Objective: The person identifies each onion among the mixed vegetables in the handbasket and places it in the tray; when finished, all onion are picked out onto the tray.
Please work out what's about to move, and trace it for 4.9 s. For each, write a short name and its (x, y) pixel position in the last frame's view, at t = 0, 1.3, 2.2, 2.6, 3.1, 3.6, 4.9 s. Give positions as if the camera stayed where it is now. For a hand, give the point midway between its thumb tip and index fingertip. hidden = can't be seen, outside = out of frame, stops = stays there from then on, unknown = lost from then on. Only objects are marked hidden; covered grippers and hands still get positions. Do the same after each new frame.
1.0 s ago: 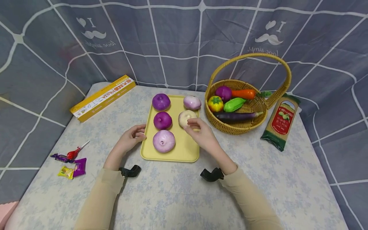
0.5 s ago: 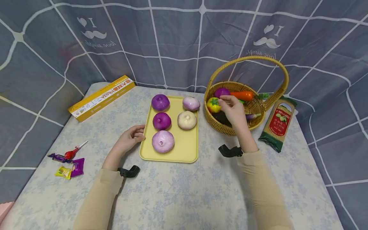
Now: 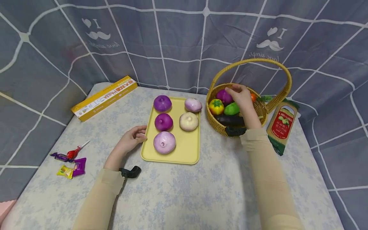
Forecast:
purple onion: (224, 96) (224, 96) (228, 95) (232, 101) (217, 122) (191, 139) (187, 138)
right hand: (228, 87) (225, 96) (228, 95) (235, 101) (220, 123) (193, 139) (193, 139)

